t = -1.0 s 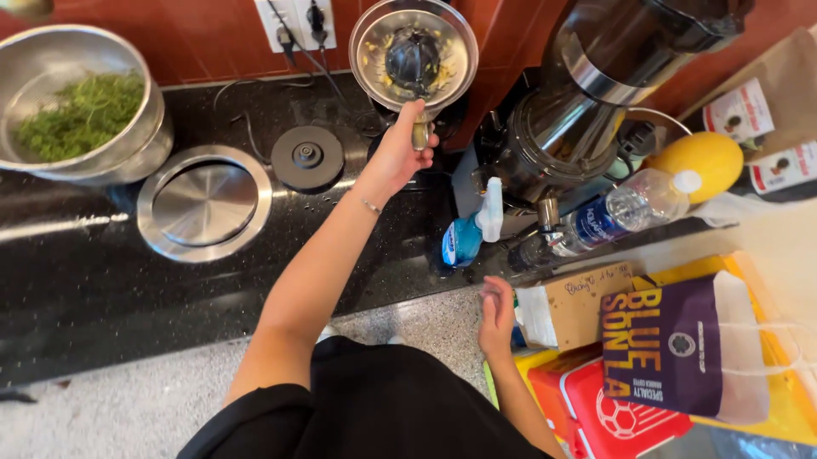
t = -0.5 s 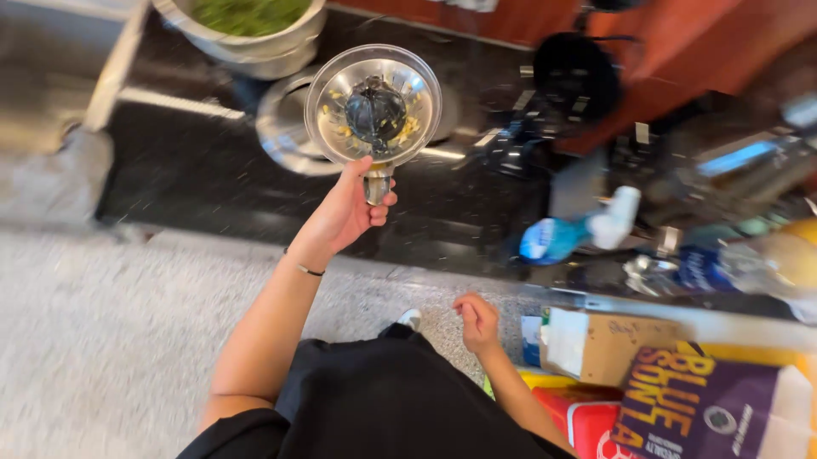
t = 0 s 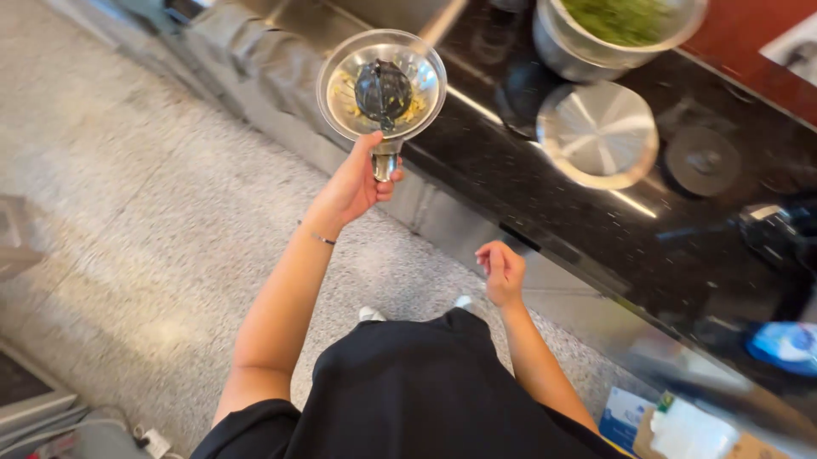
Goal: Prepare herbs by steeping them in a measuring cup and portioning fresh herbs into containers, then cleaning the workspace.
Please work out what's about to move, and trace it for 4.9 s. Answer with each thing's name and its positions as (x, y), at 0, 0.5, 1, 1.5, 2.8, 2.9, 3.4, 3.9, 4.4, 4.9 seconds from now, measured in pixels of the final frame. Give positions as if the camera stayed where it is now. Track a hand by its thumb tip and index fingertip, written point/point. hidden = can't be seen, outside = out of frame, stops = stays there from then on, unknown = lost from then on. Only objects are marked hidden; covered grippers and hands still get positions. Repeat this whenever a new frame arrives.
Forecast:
clear plastic juicer bowl with metal spout: (380, 88) outside outside outside (389, 39) (391, 44) (371, 32) (389, 24) (378, 0) (423, 15)
round metal juicer strainer: (380, 91) outside outside outside outside outside outside outside outside (407, 43)
black juicer reamer cone: (382, 91) outside outside outside outside outside (375, 2) outside stops
left hand: (378, 133)/(397, 161) (268, 10)/(288, 40) outside outside (383, 12)/(386, 26) (382, 19)/(383, 30) (376, 9)/(376, 11) (397, 9)/(388, 12) outside (415, 9)/outside
right hand: (496, 249)/(481, 256) (397, 114)/(395, 108) outside outside outside (361, 0)/outside (400, 111)/(413, 106) (380, 21)/(397, 20) (410, 32)/(419, 34) (425, 106)/(433, 101)

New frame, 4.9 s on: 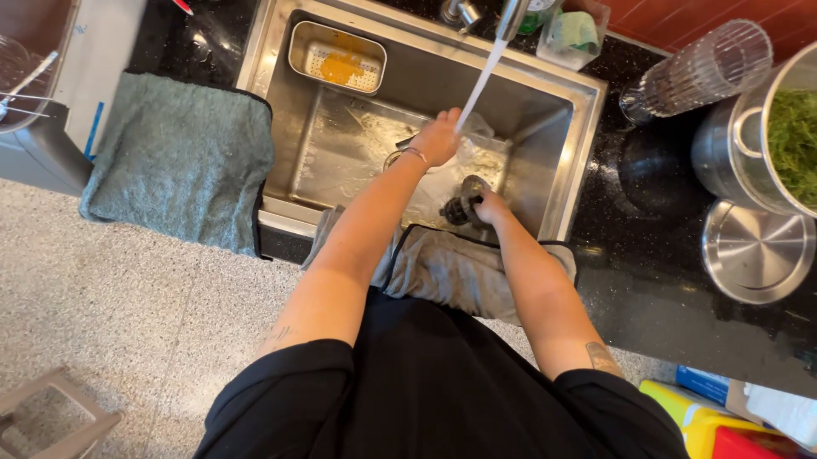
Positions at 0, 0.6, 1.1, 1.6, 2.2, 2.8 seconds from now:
clear plastic juicer bowl with metal spout: (465, 138) (447, 169) (434, 155) (439, 139) (416, 163) (413, 155)
round metal juicer strainer: (475, 200) (467, 215) stops
left hand: (454, 135)/(454, 117) (429, 133)/(432, 150) (401, 109)/(421, 129) (389, 119)/(397, 141) (437, 161)/(422, 135) (432, 150)/(408, 141)
right hand: (474, 202)/(477, 189) (475, 150)/(484, 144) (459, 128)/(454, 131) (469, 129)/(460, 147) (539, 63)/(538, 65) (547, 54)/(545, 56)

